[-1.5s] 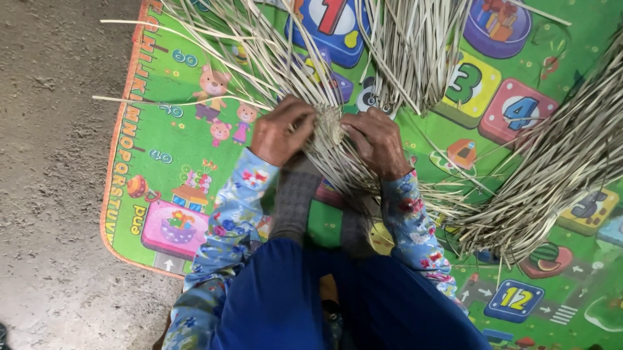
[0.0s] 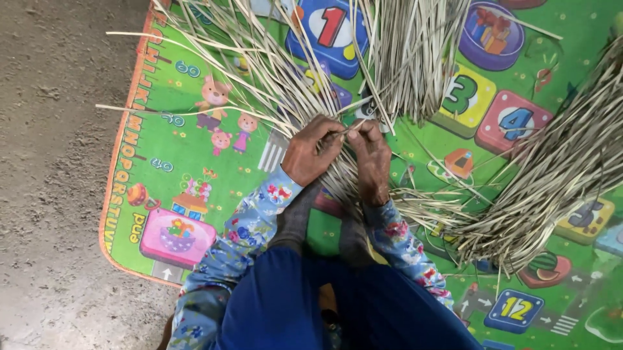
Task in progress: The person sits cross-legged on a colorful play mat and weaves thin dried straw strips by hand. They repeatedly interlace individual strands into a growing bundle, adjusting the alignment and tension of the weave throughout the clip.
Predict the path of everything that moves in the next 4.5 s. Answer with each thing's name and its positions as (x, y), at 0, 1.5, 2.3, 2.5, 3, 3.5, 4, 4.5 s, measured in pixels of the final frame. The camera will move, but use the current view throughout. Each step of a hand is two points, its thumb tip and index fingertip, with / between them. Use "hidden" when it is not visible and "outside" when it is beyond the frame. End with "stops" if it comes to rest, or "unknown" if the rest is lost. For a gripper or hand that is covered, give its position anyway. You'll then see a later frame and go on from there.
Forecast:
woven straw piece with long loose ends: (329, 139) (329, 139) (313, 134) (312, 134) (313, 134) stops
single dried straw strip: (347, 129) (373, 115) (313, 118) (311, 118) (310, 115) (314, 112) hidden hidden
left hand: (341, 133)/(345, 124) (166, 127)/(161, 112) (302, 124)/(301, 121) (301, 122)/(302, 121) (304, 117)/(303, 111) (306, 117)/(306, 117) stops
right hand: (349, 130)/(348, 129) (386, 117)/(387, 114) (323, 116)/(329, 115) (318, 119)/(326, 117) (316, 118)/(323, 116) (325, 120)/(333, 119) (318, 135)/(336, 128) (323, 120)/(337, 120)

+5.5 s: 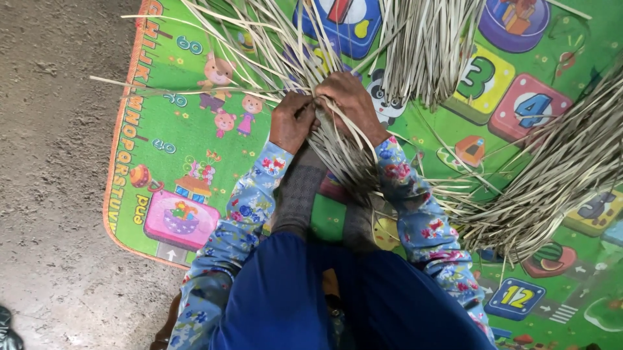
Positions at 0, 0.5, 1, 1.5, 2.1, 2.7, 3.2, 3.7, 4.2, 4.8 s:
left hand: (308, 102)/(313, 99) (312, 100)/(316, 100) (309, 101)/(315, 99) (315, 101)/(316, 98) (307, 101)/(314, 95) (316, 103)/(317, 101) (318, 104)/(317, 99) (322, 95)/(314, 99) (326, 99)/(316, 100) (222, 3)/(226, 7)
right hand: (323, 109)/(314, 91) (326, 104)/(313, 99) (319, 101)/(318, 97) (328, 103)/(315, 96) (323, 118)/(319, 113) (332, 97)/(313, 89) (333, 90)/(325, 72) (323, 158)/(335, 152) (316, 151)/(337, 142) (324, 146)/(335, 152)

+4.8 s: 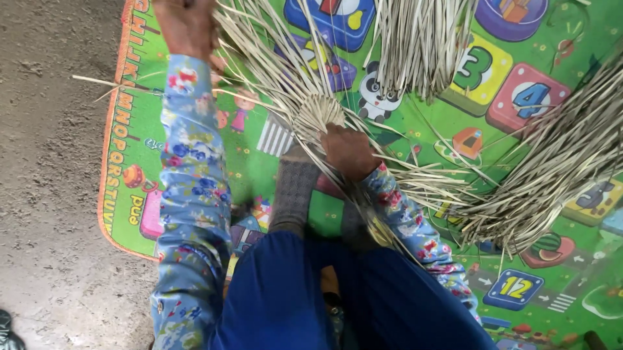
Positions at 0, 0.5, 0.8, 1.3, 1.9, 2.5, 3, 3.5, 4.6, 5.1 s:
woven straw piece with long loose ends: (320, 115) (322, 116) (321, 114) (321, 116) (332, 125) (332, 125) (332, 125) (314, 118) stops
single dried straw strip: hidden hidden hidden (372, 43) (375, 59) (374, 75) (311, 87) (324, 95) (316, 87) (321, 78)
left hand: outside/(212, 0) (311, 93)/(293, 108) (310, 91)/(287, 109) (282, 84)/(283, 97) (335, 103)/(351, 80) (332, 104)/(334, 98) (217, 89)/(221, 86) (301, 110)/(301, 106) (305, 88)/(302, 88) (302, 93)/(301, 93)
right hand: (318, 141)/(330, 147) (360, 87)/(368, 88) (358, 62)/(372, 66) (364, 57)/(372, 64) (355, 97)/(353, 92) (344, 100)/(342, 97) (402, 89)/(396, 88) (328, 93)/(333, 91) (316, 86)/(323, 91) (310, 111)/(300, 81)

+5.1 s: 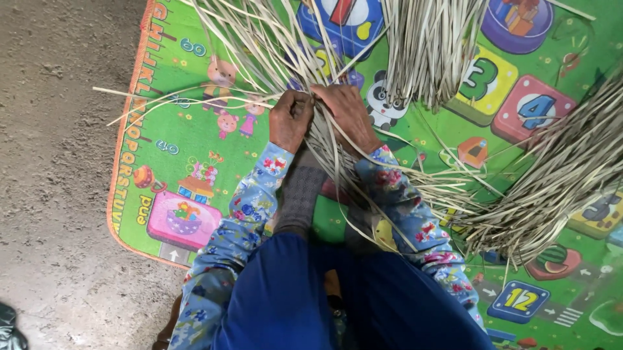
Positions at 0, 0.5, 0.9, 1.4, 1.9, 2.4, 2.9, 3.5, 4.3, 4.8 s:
left hand: (310, 99)/(309, 99) (310, 102)/(312, 98) (312, 104)/(314, 100) (310, 102)/(316, 101) (315, 102)/(316, 98) (315, 97)/(315, 95) (318, 101)/(310, 100) (323, 97)/(307, 105) (323, 106)/(307, 107) (322, 97)/(303, 110)
right hand: (318, 116)/(310, 87) (315, 95)/(317, 91) (316, 100)/(314, 99) (323, 101)/(311, 100) (322, 97)/(312, 85) (327, 115)/(320, 106) (317, 111)/(309, 88) (332, 96)/(329, 85) (312, 144)/(336, 143) (310, 150)/(350, 130)

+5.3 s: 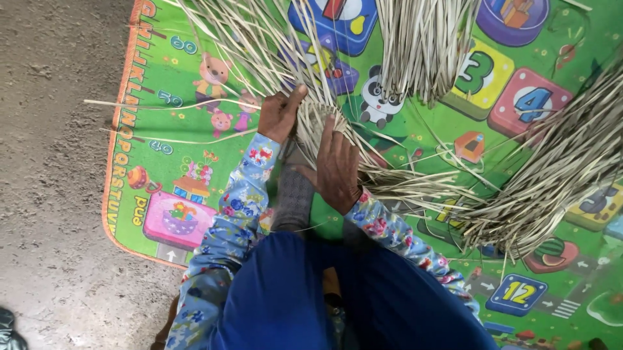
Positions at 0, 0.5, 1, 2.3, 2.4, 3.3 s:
left hand: (300, 89)/(291, 112) (284, 84)/(273, 97) (320, 107)/(308, 80) (243, 28)/(234, 39) (262, 7)/(226, 29) (335, 108)/(312, 110)
right hand: (294, 164)/(332, 116) (318, 155)/(332, 114) (319, 154)/(327, 114) (302, 170)/(316, 123) (311, 168)/(316, 123) (352, 122)/(351, 133)

